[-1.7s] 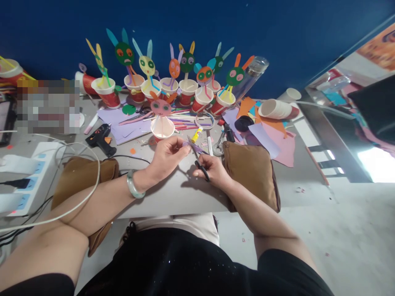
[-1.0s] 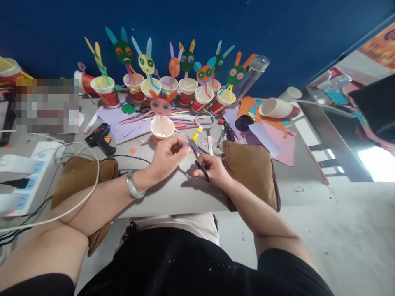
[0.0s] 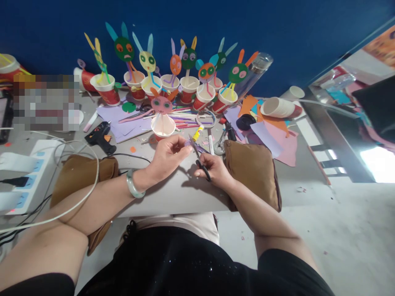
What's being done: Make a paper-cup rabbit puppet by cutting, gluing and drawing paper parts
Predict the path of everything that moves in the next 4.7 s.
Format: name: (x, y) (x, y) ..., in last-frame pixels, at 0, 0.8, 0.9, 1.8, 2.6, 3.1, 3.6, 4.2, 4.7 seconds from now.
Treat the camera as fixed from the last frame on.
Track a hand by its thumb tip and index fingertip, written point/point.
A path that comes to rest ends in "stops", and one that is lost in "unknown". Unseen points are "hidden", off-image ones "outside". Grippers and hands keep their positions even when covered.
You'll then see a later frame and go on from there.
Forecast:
black-handled scissors: (199, 156) (199, 156) (199, 156) (219, 153) (202, 156) stops
small purple paper circle: (189, 143) (189, 143) (189, 143) (196, 164) (196, 148) stops
left hand: (191, 147)/(186, 152) (191, 146)/(186, 151) (191, 146)/(186, 150) (202, 166)/(191, 168) (197, 149)/(191, 152) (195, 148)/(188, 151) stops
right hand: (191, 176)/(204, 168) (193, 177)/(204, 168) (192, 177)/(204, 168) (198, 167)/(207, 156) (195, 173)/(199, 163) (193, 175)/(201, 167) stops

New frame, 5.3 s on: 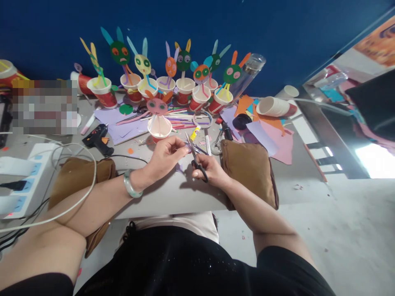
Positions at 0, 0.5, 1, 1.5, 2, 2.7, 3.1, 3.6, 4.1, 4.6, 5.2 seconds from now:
black-handled scissors: (195, 157) (195, 157) (194, 158) (194, 158) (194, 157) (207, 148) (207, 148) (207, 148) (213, 149) (215, 150) (209, 150)
small purple paper circle: (188, 147) (188, 147) (187, 147) (186, 147) (186, 147) (178, 182) (174, 182) stops
small purple paper scrap: (180, 169) (180, 169) (180, 169) (180, 169) (180, 169) (180, 169) (180, 169) (186, 164) (192, 158) (194, 157) (193, 151)
left hand: (190, 149)/(184, 151) (190, 148)/(184, 150) (190, 150)/(186, 152) (189, 150)/(185, 151) (188, 150)/(184, 151) (177, 182)/(172, 183) (179, 166)/(178, 165) (186, 162)/(185, 164) (197, 164)/(192, 156) (197, 158)/(189, 158) (196, 152)/(188, 155)
right hand: (189, 175)/(197, 168) (188, 175)/(197, 168) (189, 176)/(198, 168) (189, 176)/(198, 168) (189, 175)/(198, 169) (192, 156)/(204, 156) (192, 154)/(205, 155) (189, 158)/(201, 156) (193, 160)/(202, 154) (194, 160)/(205, 153) (192, 161)/(201, 154)

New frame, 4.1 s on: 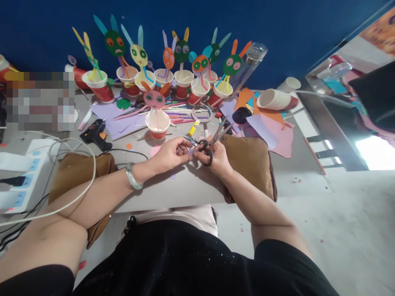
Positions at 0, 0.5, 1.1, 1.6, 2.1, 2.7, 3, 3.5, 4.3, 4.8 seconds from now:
black-handled scissors: (212, 143) (214, 143) (208, 143) (195, 149) stops
small purple paper scrap: (191, 152) (193, 150) (192, 145) (188, 140) stops
left hand: (196, 158)/(191, 150) (196, 152)/(188, 152) (195, 146)/(187, 149) (191, 137)/(181, 143) (189, 140)/(182, 144) (192, 139)/(183, 143) (191, 139)/(182, 143) (191, 140)/(183, 144) (192, 142)/(183, 145) (192, 143)/(182, 145)
right hand: (192, 154)/(202, 148) (192, 154)/(204, 147) (191, 155)/(201, 148) (187, 163)/(195, 158) (186, 163)/(195, 159) (187, 162)/(196, 159) (187, 163)/(196, 160) (188, 163)/(196, 160) stops

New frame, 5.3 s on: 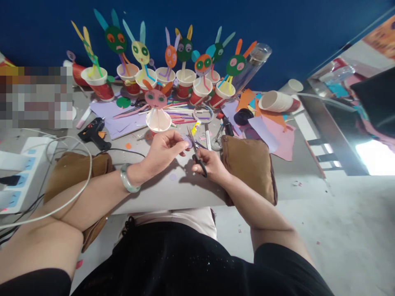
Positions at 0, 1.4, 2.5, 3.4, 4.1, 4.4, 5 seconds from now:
black-handled scissors: (195, 151) (195, 151) (194, 151) (195, 153) (196, 152) (203, 149) (196, 152)

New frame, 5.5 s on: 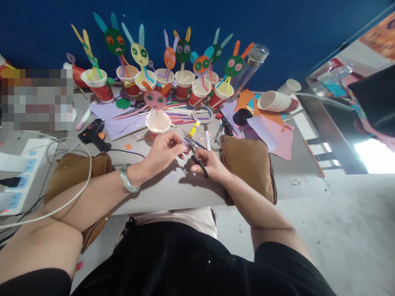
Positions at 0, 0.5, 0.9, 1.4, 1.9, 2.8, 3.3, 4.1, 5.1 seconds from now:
black-handled scissors: (193, 153) (192, 153) (192, 153) (215, 145) (214, 146) (195, 151) stops
small purple paper scrap: (186, 146) (186, 147) (186, 147) (191, 158) (192, 154) (189, 141) stops
left hand: (187, 148)/(180, 148) (186, 148)/(180, 147) (186, 148)/(179, 148) (191, 161)/(188, 159) (194, 160)/(189, 156) (193, 143)/(184, 146) stops
right hand: (188, 171)/(198, 163) (187, 171)/(199, 163) (187, 171)/(200, 163) (193, 159)/(204, 152) (191, 161)/(202, 152) (187, 168)/(192, 159) (188, 168)/(194, 161) stops

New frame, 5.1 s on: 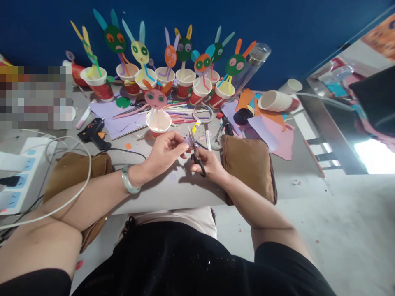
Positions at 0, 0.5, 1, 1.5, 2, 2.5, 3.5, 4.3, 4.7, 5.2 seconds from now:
black-handled scissors: (195, 151) (195, 151) (207, 146) (216, 146) (208, 145) (195, 151) stops
small purple paper scrap: (188, 142) (188, 142) (189, 147) (191, 156) (191, 147) (189, 140) stops
left hand: (191, 145)/(183, 146) (192, 145)/(182, 145) (195, 150)/(186, 150) (192, 158)/(187, 158) (194, 146)/(187, 149) (195, 141)/(185, 145) (192, 145)/(187, 147) stops
right hand: (188, 169)/(196, 162) (188, 169)/(196, 162) (194, 161)/(200, 155) (192, 159)/(203, 151) (194, 156)/(199, 151) (187, 168)/(187, 154) (187, 169)/(194, 160) stops

